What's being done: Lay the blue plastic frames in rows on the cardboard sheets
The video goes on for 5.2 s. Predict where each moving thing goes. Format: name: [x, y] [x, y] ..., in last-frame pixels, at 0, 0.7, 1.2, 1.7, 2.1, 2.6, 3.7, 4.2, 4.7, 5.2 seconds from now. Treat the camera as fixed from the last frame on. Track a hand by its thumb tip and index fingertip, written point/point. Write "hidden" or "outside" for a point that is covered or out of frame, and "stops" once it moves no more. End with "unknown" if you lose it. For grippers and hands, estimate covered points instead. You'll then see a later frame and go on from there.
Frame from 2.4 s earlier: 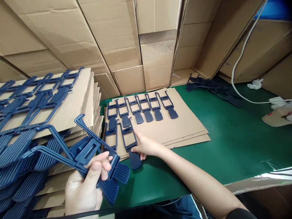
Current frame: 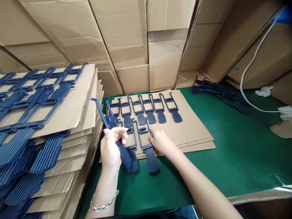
blue plastic frame: [115, 133] [120, 134] [120, 134] [121, 135] [123, 134] [145, 134] [160, 138] stops
blue plastic frame: hidden hidden hidden hidden hidden hidden hidden hidden [210, 88] [216, 88]
blue plastic frame: hidden hidden hidden hidden hidden hidden hidden hidden [207, 86] [213, 80]
left hand: [104, 130]/[126, 132] [108, 130]/[129, 131] [103, 129]/[123, 129] [108, 129]/[124, 129] [112, 129]/[124, 129] [130, 139]/[140, 137] [142, 139]/[145, 141] [141, 140]/[144, 140] [143, 138]/[146, 138] [144, 142]/[148, 141]
right hand: [151, 137]/[148, 130] [149, 136]/[148, 130] [147, 131]/[145, 125] [148, 128]/[152, 121] [142, 135]/[145, 137] [153, 151]/[152, 155] [163, 164]/[167, 145] [215, 94]/[223, 84] [205, 92]/[210, 87] [219, 87]/[217, 84]

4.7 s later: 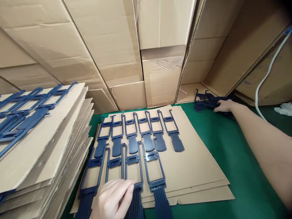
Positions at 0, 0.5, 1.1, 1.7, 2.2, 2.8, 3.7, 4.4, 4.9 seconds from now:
blue plastic frame: [218, 105] [227, 107] [162, 208] [138, 195] [184, 156] [168, 165] [176, 155] [176, 178] [176, 178]
blue plastic frame: [214, 102] [221, 98] [137, 172] [122, 174] [114, 189] [99, 209] [98, 209] [107, 209] [109, 211]
left hand: [129, 187]/[135, 185] [131, 192]/[137, 190] [124, 210]/[139, 174] [132, 195]/[134, 191] [103, 189]/[111, 212] [90, 201]/outside [90, 200]/outside [100, 199]/outside [104, 202]/outside
right hand: [213, 109]/[219, 103] [230, 107]/[227, 103] [153, 203]/[146, 181] [143, 193]/[157, 195] [193, 147]/[188, 162] [163, 163]/[159, 152] [175, 146]/[172, 140] [169, 172]/[175, 154] [169, 176]/[174, 156]

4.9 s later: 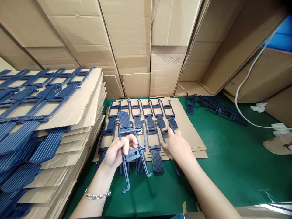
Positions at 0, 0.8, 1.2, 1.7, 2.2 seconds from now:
blue plastic frame: [129, 144] [132, 145] [135, 145] stops
left hand: [126, 139]/[126, 156] [130, 142]/[130, 156] [134, 143]/[135, 158] [133, 140]/[136, 156] [134, 140]/[137, 155]
right hand: [164, 142]/[169, 130] [162, 140]/[168, 129] [162, 138]/[167, 128] [162, 137]/[167, 130] [160, 137]/[167, 129]

